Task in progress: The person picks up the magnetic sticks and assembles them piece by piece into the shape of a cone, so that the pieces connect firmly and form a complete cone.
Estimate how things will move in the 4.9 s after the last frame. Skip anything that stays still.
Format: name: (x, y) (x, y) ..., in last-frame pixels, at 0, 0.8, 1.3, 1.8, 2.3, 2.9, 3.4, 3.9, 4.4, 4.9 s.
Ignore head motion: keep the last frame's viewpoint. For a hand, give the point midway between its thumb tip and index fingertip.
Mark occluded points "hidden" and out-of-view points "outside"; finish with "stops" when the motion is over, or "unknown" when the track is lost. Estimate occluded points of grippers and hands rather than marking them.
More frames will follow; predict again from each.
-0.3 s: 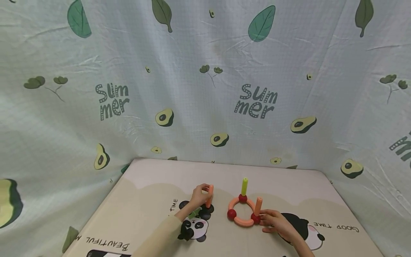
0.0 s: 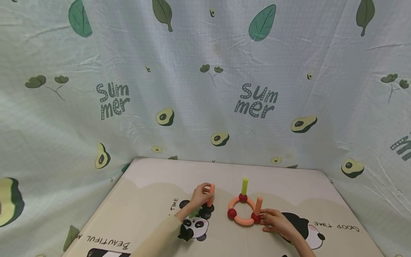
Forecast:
orange straight magnetic stick: (211, 196) (218, 197) (224, 198) (231, 198) (234, 201) stops
left hand: (210, 190) (218, 194) (223, 193) (230, 194) (233, 198) stops
right hand: (257, 213) (258, 214) (257, 214) (257, 214) (257, 214) (257, 214) (262, 211) (269, 207) (274, 208) (272, 215)

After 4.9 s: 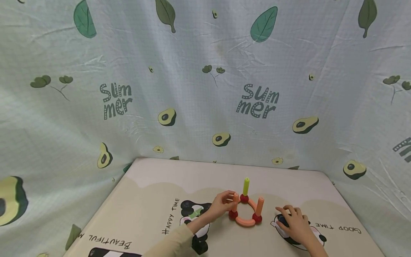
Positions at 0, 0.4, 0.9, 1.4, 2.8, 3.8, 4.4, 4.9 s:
blue magnetic ball: (283, 221) (283, 221) (283, 221) (283, 219) (266, 197) (254, 193) (247, 192) (244, 192)
right hand: (274, 216) (274, 221) (275, 224) (276, 220) (262, 198) (250, 194) (243, 193) (240, 193)

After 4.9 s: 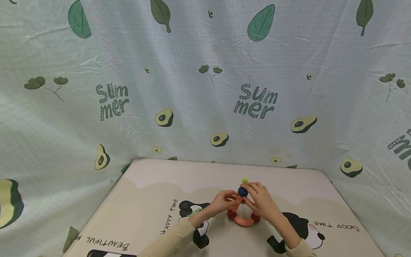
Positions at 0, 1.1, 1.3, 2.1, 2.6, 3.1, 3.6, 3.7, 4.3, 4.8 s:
right hand: (238, 193) (253, 192) (255, 193) (256, 194) (255, 200) (254, 201) (252, 200) (252, 201) (249, 201) (248, 201)

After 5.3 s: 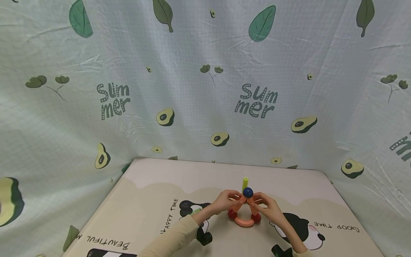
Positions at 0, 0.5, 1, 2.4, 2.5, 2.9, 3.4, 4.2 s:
left hand: (240, 200) (240, 200) (234, 191) (238, 174) (238, 175) (238, 176) (238, 179) (239, 183)

